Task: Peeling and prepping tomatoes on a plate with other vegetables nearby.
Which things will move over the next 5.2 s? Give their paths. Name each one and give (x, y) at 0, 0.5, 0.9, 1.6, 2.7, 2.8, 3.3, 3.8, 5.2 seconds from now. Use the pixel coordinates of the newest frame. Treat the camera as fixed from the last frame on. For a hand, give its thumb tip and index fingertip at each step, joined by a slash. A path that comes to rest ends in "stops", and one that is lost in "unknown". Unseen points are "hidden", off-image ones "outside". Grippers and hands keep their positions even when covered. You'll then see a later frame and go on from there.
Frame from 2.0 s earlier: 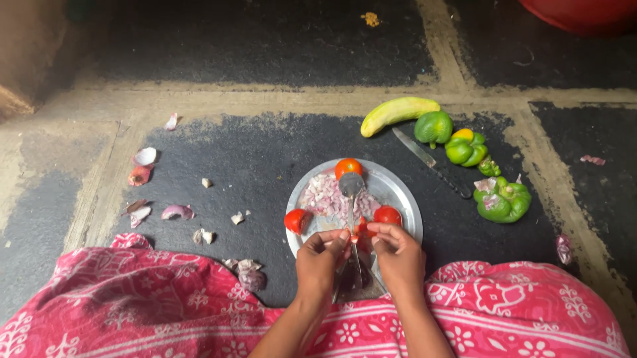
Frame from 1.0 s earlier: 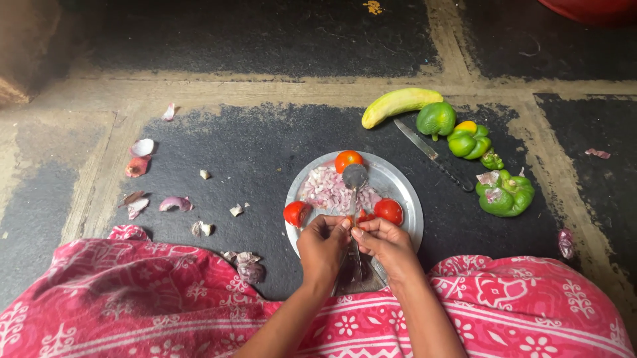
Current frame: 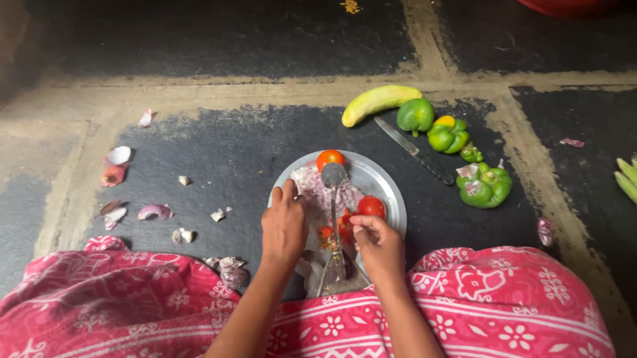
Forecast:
red tomato wedge: (277, 212) (277, 212) (277, 212) (283, 215) (333, 242) (332, 244) (338, 246) (330, 232) (343, 248)
narrow purple onion peel: hidden (174, 141) (162, 172) stops
left hand: (299, 209)/(300, 206) (180, 172)/(173, 148) (166, 186)/(152, 189) (286, 237)/(277, 199) (338, 262)/(321, 233) (339, 262)/(321, 234) (339, 265)/(329, 235) (333, 239)/(319, 230) (342, 265)/(330, 240)
right hand: (355, 227)/(351, 220) (359, 223)/(354, 215) (360, 223)/(356, 216) (367, 210)/(353, 205) (339, 252)/(333, 227) (340, 253)/(335, 229) (345, 256)/(337, 234) (340, 233)/(338, 214) (348, 260)/(343, 237)

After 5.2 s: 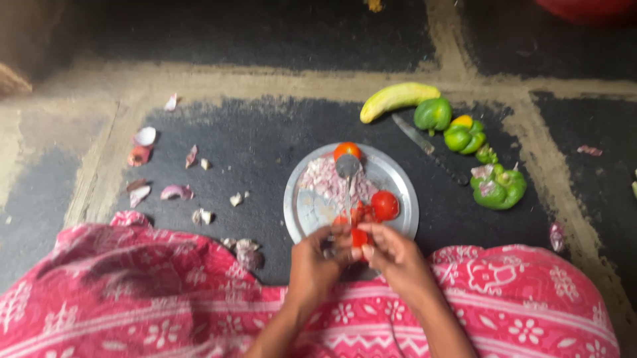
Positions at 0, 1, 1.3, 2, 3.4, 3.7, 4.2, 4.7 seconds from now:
red tomato wedge: (359, 238) (357, 233) (352, 222) (355, 227) (341, 232) (339, 234) (335, 227) (329, 219)
left hand: (359, 253)/(347, 229) (349, 234)/(344, 224) (342, 217)/(340, 219) (345, 225)/(343, 209) (345, 231)/(348, 218) (347, 233)/(345, 220) (344, 226)/(342, 216) (336, 217)/(332, 207)
right hand: (363, 249)/(360, 227) (357, 234)/(353, 219) (352, 220)/(353, 210) (364, 229)/(365, 206) (356, 237)/(359, 228) (356, 237)/(359, 227) (353, 232)/(356, 226) (356, 223)/(356, 216)

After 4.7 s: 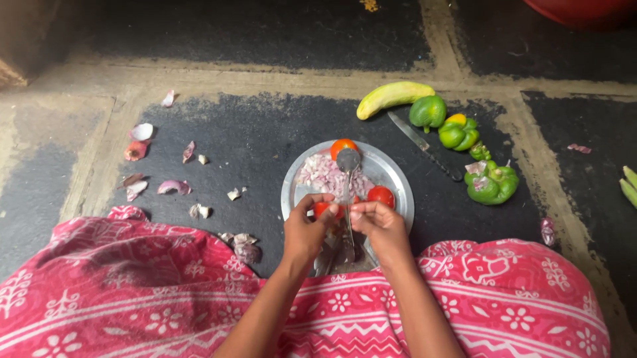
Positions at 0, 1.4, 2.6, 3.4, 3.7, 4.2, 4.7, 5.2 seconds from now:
red tomato wedge: (327, 211) (335, 212) (336, 216) (337, 211) (335, 207) (341, 216) stops
left hand: (335, 209)/(331, 200) (344, 206)/(338, 203) (337, 215)/(333, 208) (342, 213)/(335, 208) (339, 209)/(334, 196) (331, 206)/(336, 200) (343, 218)/(337, 204) (342, 212)/(334, 201)
right hand: (354, 216)/(354, 209) (350, 216)/(350, 211) (354, 214)/(352, 208) (351, 214)/(352, 209) (352, 211)/(352, 206) (368, 207)/(364, 198) (353, 221)/(350, 209) (349, 216)/(350, 207)

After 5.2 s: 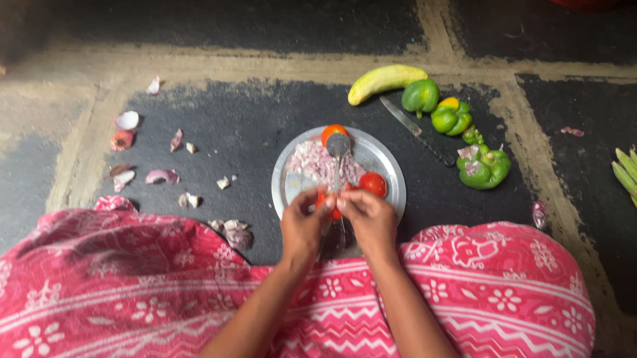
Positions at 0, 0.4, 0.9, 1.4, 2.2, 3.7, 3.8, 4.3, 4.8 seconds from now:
red tomato wedge: (327, 204) (316, 190) (329, 203) (329, 206) (324, 193) (332, 196) (331, 194) (324, 194) (332, 201)
left hand: (331, 200)/(324, 189) (317, 184)/(307, 175) (326, 193)/(321, 196) (332, 201)/(329, 193) (329, 191)/(324, 182) (337, 190)/(330, 188) (336, 189)/(330, 186) (327, 187)/(320, 186) (329, 203)/(329, 197)

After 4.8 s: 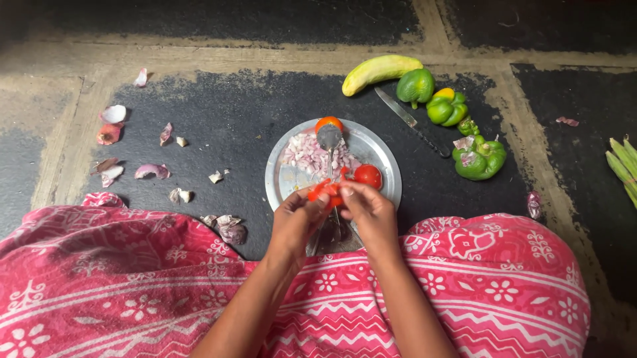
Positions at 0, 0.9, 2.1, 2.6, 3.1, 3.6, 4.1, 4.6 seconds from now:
red tomato wedge: (325, 193) (316, 180) (327, 185) (326, 184) (329, 200) (329, 190) (315, 185) (323, 197)
left hand: (323, 195)/(322, 189) (316, 184)/(317, 181) (327, 191)/(318, 186) (317, 185)/(318, 179) (327, 199)/(325, 194) (326, 191)/(322, 186) (312, 181)/(307, 176) (324, 197)/(324, 184)

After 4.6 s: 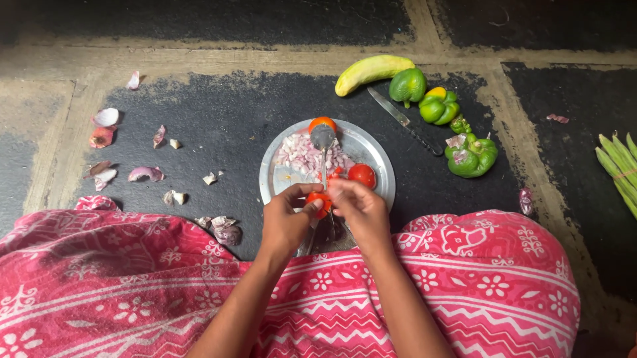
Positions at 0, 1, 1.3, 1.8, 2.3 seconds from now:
red tomato wedge: (318, 202) (316, 183) (306, 190) (323, 209) (326, 205)
left hand: (319, 202)/(319, 188) (312, 193)/(311, 180) (305, 189)/(301, 181) (320, 203)/(316, 191) (321, 200)/(319, 193)
right hand: (334, 191)/(330, 182) (321, 189)/(328, 188) (337, 184)/(336, 181) (330, 202)/(330, 199) (328, 198)/(332, 185)

